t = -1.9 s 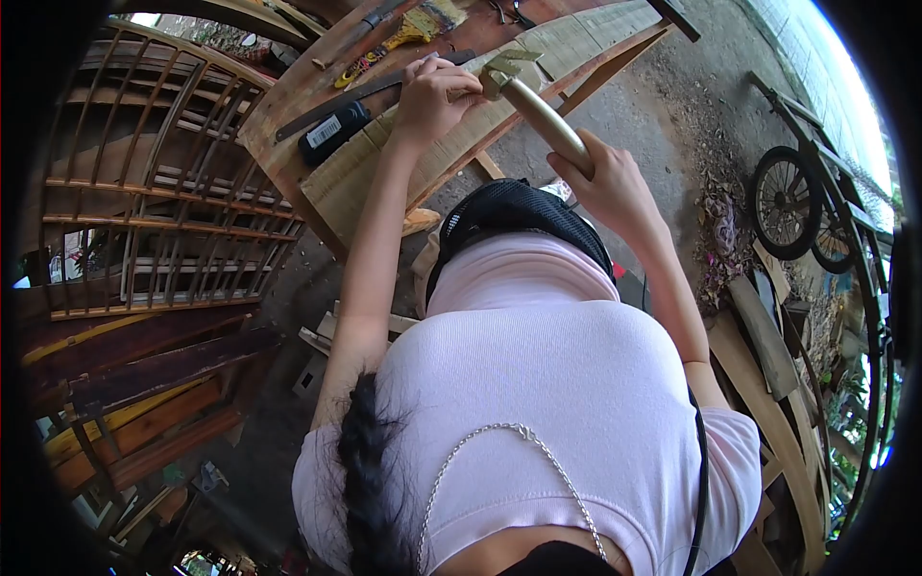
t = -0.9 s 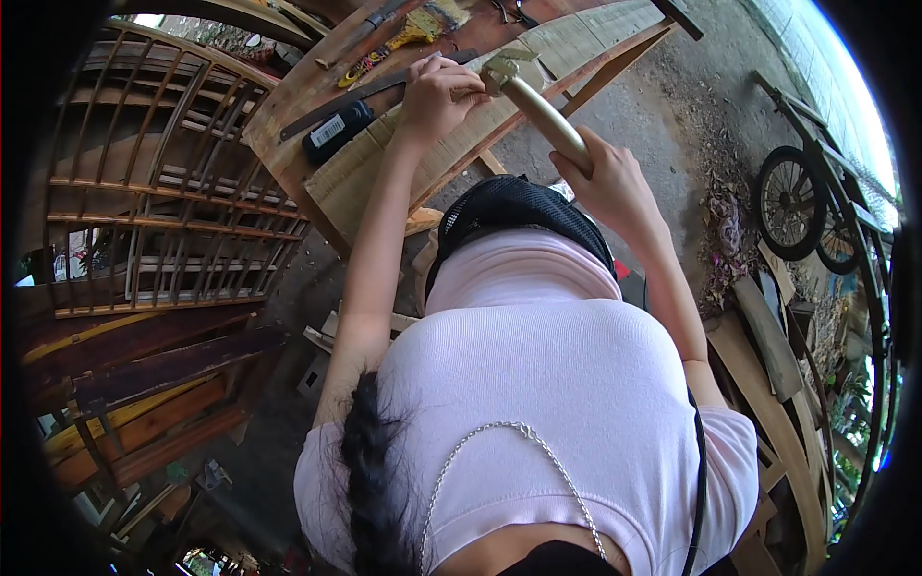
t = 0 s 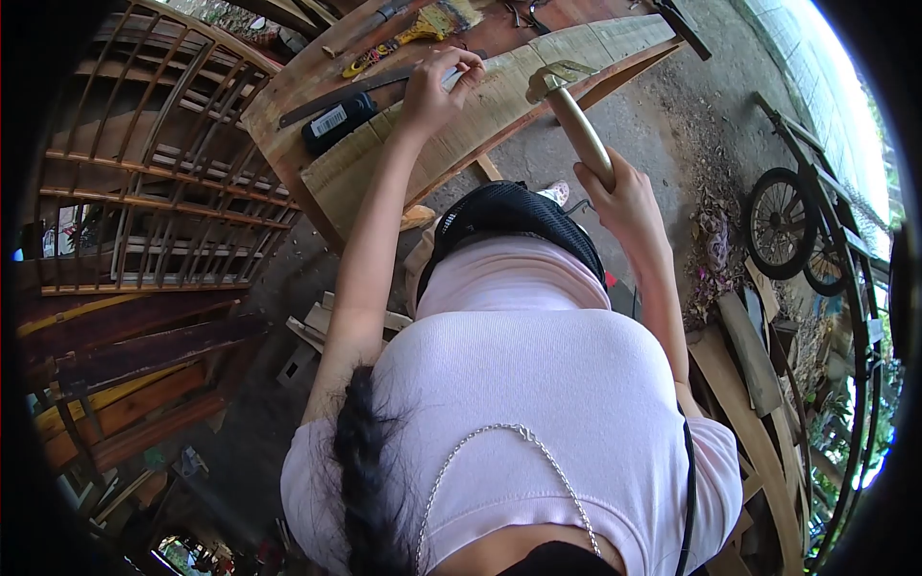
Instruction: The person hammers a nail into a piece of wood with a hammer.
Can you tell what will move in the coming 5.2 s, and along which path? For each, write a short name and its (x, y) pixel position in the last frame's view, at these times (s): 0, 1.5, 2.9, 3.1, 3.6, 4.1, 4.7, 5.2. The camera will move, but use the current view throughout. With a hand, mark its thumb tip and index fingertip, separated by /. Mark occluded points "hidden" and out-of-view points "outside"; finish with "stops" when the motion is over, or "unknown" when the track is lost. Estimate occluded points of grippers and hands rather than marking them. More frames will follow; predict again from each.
claw hammer with pale wooden handle: (575, 122) (603, 132) (552, 128) (547, 126) (545, 125) (545, 121) (601, 54) (628, 32)
left hand: (488, 75)/(481, 72) (404, 46)/(415, 45) (412, 41)/(425, 50) (412, 42)/(425, 50) (415, 43)/(426, 51) (412, 42)/(422, 54) (420, 45)/(428, 42) (431, 47)/(427, 45)
right hand: (581, 170)/(590, 176) (609, 146)/(605, 174) (555, 171)/(572, 170) (550, 169)/(568, 169) (550, 166)/(567, 168) (552, 163)/(568, 165) (598, 81)/(619, 94) (624, 39)/(641, 35)

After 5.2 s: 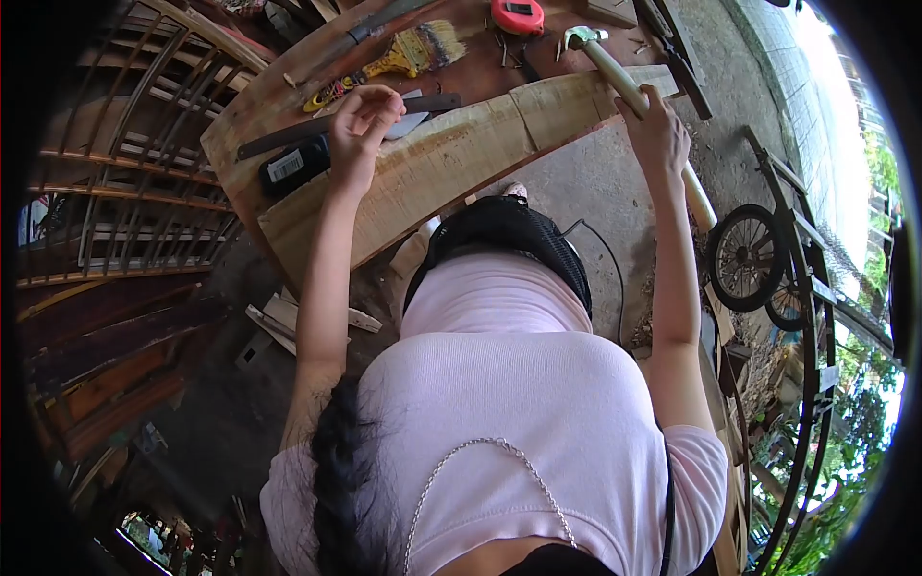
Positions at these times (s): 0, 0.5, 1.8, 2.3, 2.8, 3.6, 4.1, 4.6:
claw hammer with pale wooden handle: (627, 89) (621, 83) (619, 80) (618, 78) (618, 78) (600, 57) (599, 54) (612, 74)
wide chisel with wooden handle: (360, 32) (360, 32) outside outside (597, 163) (584, 130) (576, 124) (645, 152)
left hand: (398, 102)/(394, 97) (412, 102)/(407, 97) (342, 6)/outside (665, 5)/outside (675, 161)/(672, 132) (663, 110)/(648, 86) (668, 108)/(636, 89) (688, 137)/(695, 117)
right hand: (619, 99)/(641, 94) (616, 96)/(638, 87) (616, 94)/(633, 88) (615, 96)/(631, 89) (615, 96)/(632, 94) (624, 106)/(626, 81) stops

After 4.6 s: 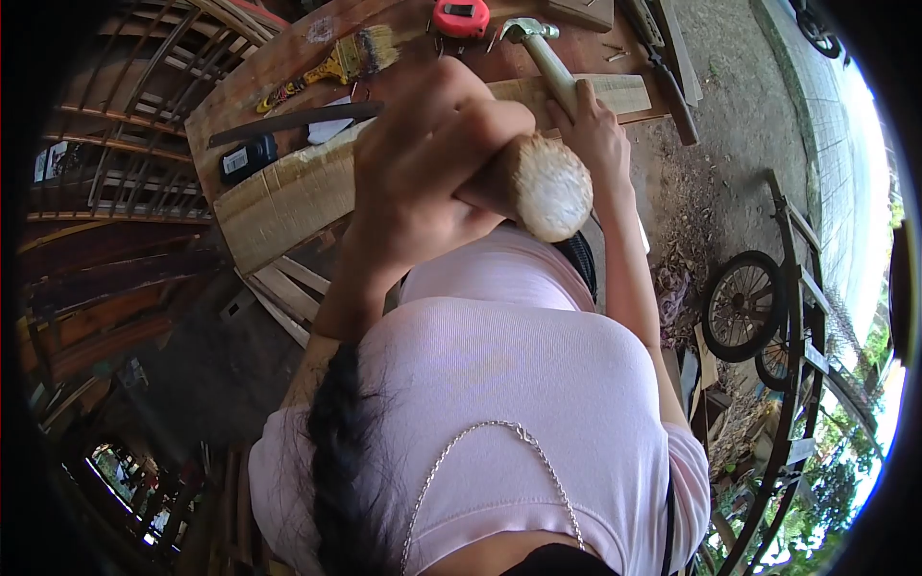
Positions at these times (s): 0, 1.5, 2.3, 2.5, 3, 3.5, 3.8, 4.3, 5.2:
claw hammer with pale wooden handle: (559, 81) (674, 99) (703, 181) (725, 177) (673, 174) (724, 166) (697, 169) (681, 159) (681, 169)
wide chisel with wooden handle: (497, 176) (481, 138) (482, 136) (479, 135) (471, 137) (464, 136) (462, 136) (454, 134) (453, 160)
left hand: (548, 157)/(522, 128) (548, 113)/(550, 88) (545, 110)/(541, 89) (544, 107)/(537, 87) (534, 105)/(526, 84) (524, 101)/(516, 81) (521, 102)/(513, 82) (506, 101)/(496, 77) (518, 139)/(517, 116)
right hand: (551, 105)/(580, 95) (679, 112)/(654, 117) (721, 217)/(677, 215) (735, 220)/(689, 208) (697, 205)/(659, 206) (730, 205)/(684, 197) (702, 200)/(666, 207) (675, 198)/(641, 208) (693, 205)/(659, 211)

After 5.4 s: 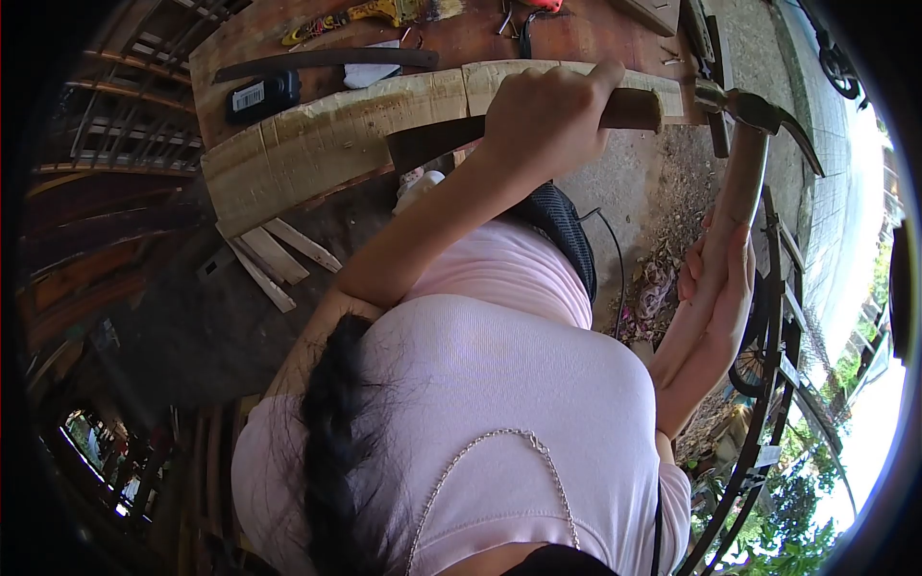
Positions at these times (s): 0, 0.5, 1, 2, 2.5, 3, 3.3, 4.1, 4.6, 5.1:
claw hammer with pale wooden handle: (740, 187) (749, 188) (795, 209) (745, 182) (767, 186) (684, 183) (657, 181) (682, 184) (653, 177) (650, 147)
wide chisel with wooden handle: (521, 124) (523, 114) (517, 100) (493, 103) (483, 101) (468, 106) (457, 106) (431, 120) (426, 120) (360, 139)
left hand: (596, 110)/(599, 87) (599, 98)/(598, 71) (595, 74)/(586, 54) (566, 72)/(557, 53) (555, 70)/(547, 46) (541, 77)/(532, 57) (531, 74)/(523, 58) (506, 90)/(498, 74) (499, 92)/(487, 75) (432, 108)/(419, 90)
right hand: (747, 223)/(709, 220) (760, 224)/(720, 214) (778, 248)/(735, 228) (754, 228)/(714, 211) (747, 226)/(706, 214) (696, 218)/(669, 214) (677, 220)/(644, 225) (693, 223)/(652, 221) (645, 218)/(609, 223) (650, 172)/(622, 168)

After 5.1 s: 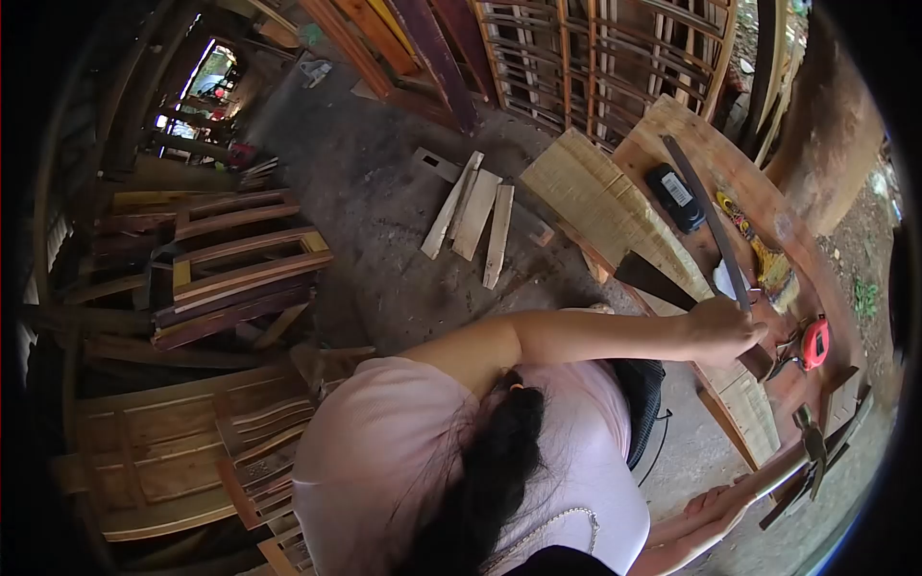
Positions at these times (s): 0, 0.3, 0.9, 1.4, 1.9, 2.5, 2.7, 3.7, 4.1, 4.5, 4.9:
claw hammer with pale wooden handle: (764, 481) (763, 451) (760, 459) (769, 458) (753, 474) (749, 482) (711, 505) (734, 485) (761, 517) (754, 548) (753, 563)
wide chisel with wooden handle: (689, 308) (681, 298) (684, 334) (694, 355) (678, 298) (698, 405) (709, 394) (719, 358) (718, 355) (718, 350) (717, 343)
left hand: (729, 349)/(737, 335) (718, 347)/(738, 324) (730, 379)/(724, 356) (729, 440)/(766, 396) (714, 298)/(692, 310) (701, 510)/(722, 474) (722, 477)/(744, 446) (756, 421)/(754, 397) (752, 415)/(757, 395) (753, 404)/(754, 387) (754, 395)/(755, 378)
right hand: (753, 491)/(741, 477) (753, 476)/(739, 463) (754, 478)/(737, 467) (765, 483)/(744, 467) (751, 497)/(731, 478) (703, 535)/(688, 513) (707, 529)/(691, 507) (730, 508)/(711, 484) (748, 537)/(741, 509) (725, 558)/(718, 536) (725, 560)/(725, 534)

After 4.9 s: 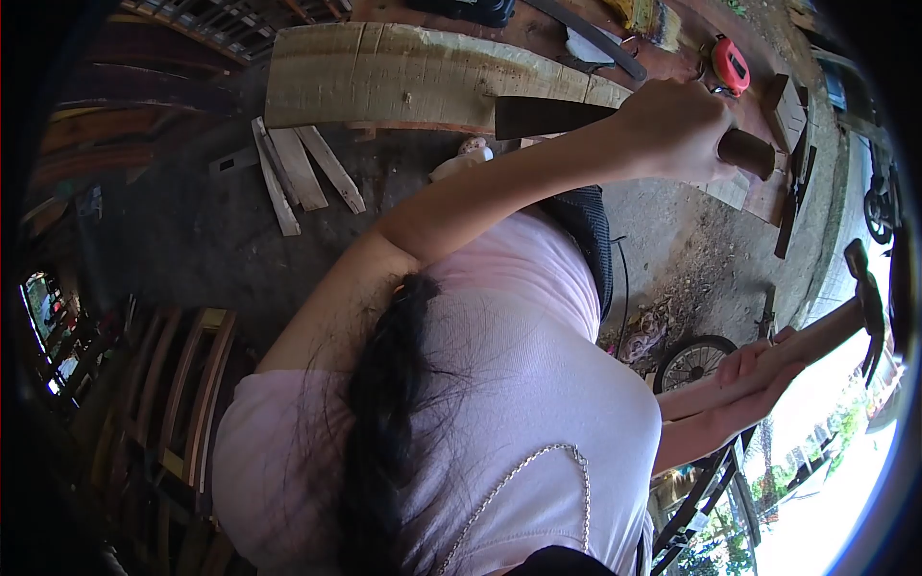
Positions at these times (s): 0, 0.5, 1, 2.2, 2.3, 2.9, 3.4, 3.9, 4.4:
claw hammer with pale wooden handle: (815, 341) (761, 281) (791, 301) (788, 337) (798, 341) (785, 316) (770, 305) (808, 335) (749, 276)
wide chisel with wooden handle: (631, 125) (620, 118) (611, 111) (606, 130) (605, 131) (609, 133) (601, 126) (595, 117) (582, 115)
left hand: (717, 164)/(704, 143) (709, 156)/(700, 134) (698, 150)/(685, 124) (700, 179)/(684, 157) (695, 187)/(683, 166) (695, 183)/(682, 165) (694, 175)/(682, 151) (690, 169)/(677, 147) (677, 160)/(667, 138)
right hand: (787, 351)/(769, 317) (762, 318)/(739, 296) (780, 326)/(759, 298) (778, 367)/(758, 327) (789, 368)/(768, 325) (779, 346)/(755, 307) (756, 337)/(737, 305) (783, 360)/(763, 324) (736, 306)/(713, 289)

